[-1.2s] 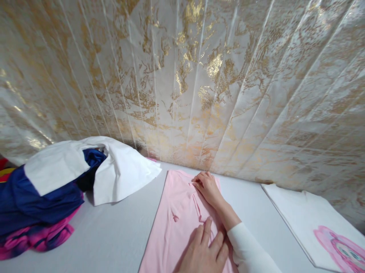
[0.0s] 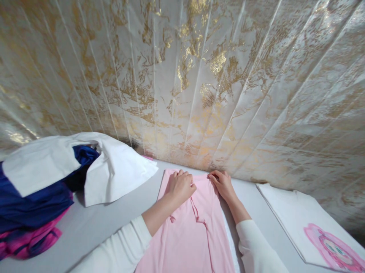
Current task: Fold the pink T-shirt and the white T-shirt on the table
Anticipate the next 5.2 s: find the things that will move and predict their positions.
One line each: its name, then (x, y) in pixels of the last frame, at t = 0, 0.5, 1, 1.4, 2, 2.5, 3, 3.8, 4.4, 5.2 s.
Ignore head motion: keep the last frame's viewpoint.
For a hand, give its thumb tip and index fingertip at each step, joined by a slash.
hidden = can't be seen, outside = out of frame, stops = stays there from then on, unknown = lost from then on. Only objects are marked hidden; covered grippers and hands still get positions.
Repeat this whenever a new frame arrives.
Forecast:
left hand: (191, 184)/(191, 186) (189, 184)/(189, 186) (186, 176)/(185, 184) (176, 181)/(179, 186) (188, 183)/(184, 186) (187, 178)/(185, 183) (181, 181)/(186, 185) (185, 182)/(187, 186) (187, 184)/(188, 186) (166, 169)/(167, 172)
right hand: (211, 174)/(208, 178) (214, 171)/(211, 171) (195, 192)/(190, 193) (191, 203)/(188, 196) (192, 198)/(190, 191) (195, 195)/(191, 189) (201, 197)/(195, 185) (194, 195)/(193, 199) (197, 200)/(192, 202) (190, 197)/(182, 197)

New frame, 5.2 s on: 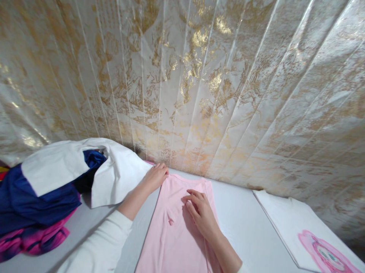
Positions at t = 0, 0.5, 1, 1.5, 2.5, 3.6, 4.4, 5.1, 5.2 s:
pink T-shirt: (184, 226) (184, 226) (185, 227) (183, 226) (184, 230) (184, 229) (184, 228) (185, 232) (185, 234)
left hand: (167, 174)/(167, 177) (170, 174)/(175, 174) (204, 215)/(207, 198) (209, 213)/(211, 199) (194, 210)/(201, 211) (193, 212)/(201, 213) (176, 196)/(179, 184) (183, 212)/(186, 196) (184, 215)/(187, 198)
right hand: (189, 201)/(182, 201) (201, 193)/(195, 190) (217, 191)/(212, 183) (209, 181)/(207, 184) (205, 211)/(202, 206) (218, 219)/(211, 203) (196, 200)/(198, 186) (194, 206)/(195, 193) (190, 210)/(192, 194)

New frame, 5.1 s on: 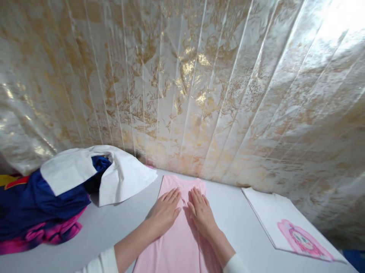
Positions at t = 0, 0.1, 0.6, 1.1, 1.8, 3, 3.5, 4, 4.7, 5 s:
left hand: (180, 209)/(182, 195) (181, 212)/(183, 197) (185, 221)/(193, 213) (184, 204)/(188, 205) (191, 211)/(191, 216) (162, 197)/(171, 198) (165, 209)/(173, 209) (164, 211)/(169, 213) (160, 212)/(166, 213) (162, 212)/(166, 216)
right hand: (189, 204)/(190, 192) (186, 207)/(188, 194) (202, 209)/(196, 202) (198, 222)/(192, 217) (196, 214)/(194, 210) (197, 211)/(195, 210) (197, 213)/(192, 212) (178, 212)/(173, 211) (175, 211)/(170, 212) (174, 211)/(169, 212)

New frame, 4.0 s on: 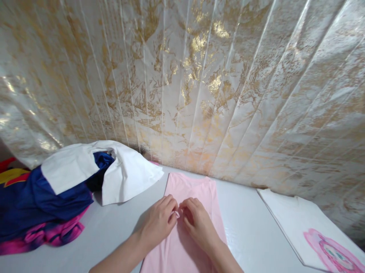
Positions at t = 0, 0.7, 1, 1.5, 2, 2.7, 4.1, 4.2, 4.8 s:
left hand: (170, 213)/(176, 216) (166, 213)/(173, 215) (169, 214)/(173, 218) (169, 217)/(172, 221) (168, 218)/(171, 218) (172, 224)/(180, 205) (196, 199)/(200, 205) (196, 198)/(199, 204) (199, 216)/(204, 218)
right hand: (187, 215)/(181, 214) (183, 212)/(177, 213) (182, 212)/(177, 214) (183, 211)/(179, 213) (181, 218)/(176, 218) (185, 219)/(172, 224) (210, 222)/(207, 216) (210, 221)/(207, 216) (208, 220)/(206, 220)

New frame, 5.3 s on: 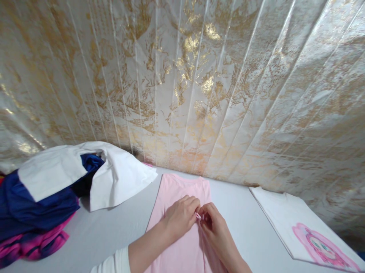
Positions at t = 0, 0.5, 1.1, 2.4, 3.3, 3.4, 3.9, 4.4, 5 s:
pink T-shirt: (182, 226) (182, 227) (182, 227) (182, 229) (183, 235) stops
left hand: (193, 212)/(197, 216) (197, 215)/(201, 218) (205, 248)/(203, 222) (200, 250)/(201, 233) (196, 248)/(202, 225) (197, 248)/(204, 230) (197, 248)/(201, 229) (193, 242)/(199, 221) (195, 235)/(202, 221)
right hand: (205, 222)/(200, 219) (204, 220)/(202, 218) (204, 218)/(201, 222) (205, 216)/(199, 211) (205, 223)/(201, 221) (207, 223)/(202, 223) (207, 218)/(202, 216) stops

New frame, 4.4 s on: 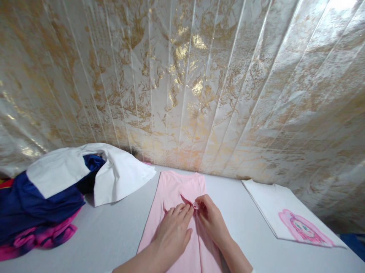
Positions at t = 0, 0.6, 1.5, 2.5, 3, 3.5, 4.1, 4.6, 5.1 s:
left hand: (189, 228)/(194, 210) (191, 222)/(197, 211) (187, 216)/(192, 200) (189, 222)/(195, 212) (193, 226)/(195, 213) (199, 237)/(198, 213) (168, 200)/(181, 192) (170, 207)/(177, 193) (182, 205)/(185, 189)
right hand: (201, 211)/(196, 207) (198, 207)/(197, 206) (200, 207)/(195, 201) (201, 214)/(195, 208) (198, 213)/(193, 214) (210, 212)/(199, 202) (188, 194)/(189, 184) (189, 193)/(189, 184) (185, 198)/(186, 186)

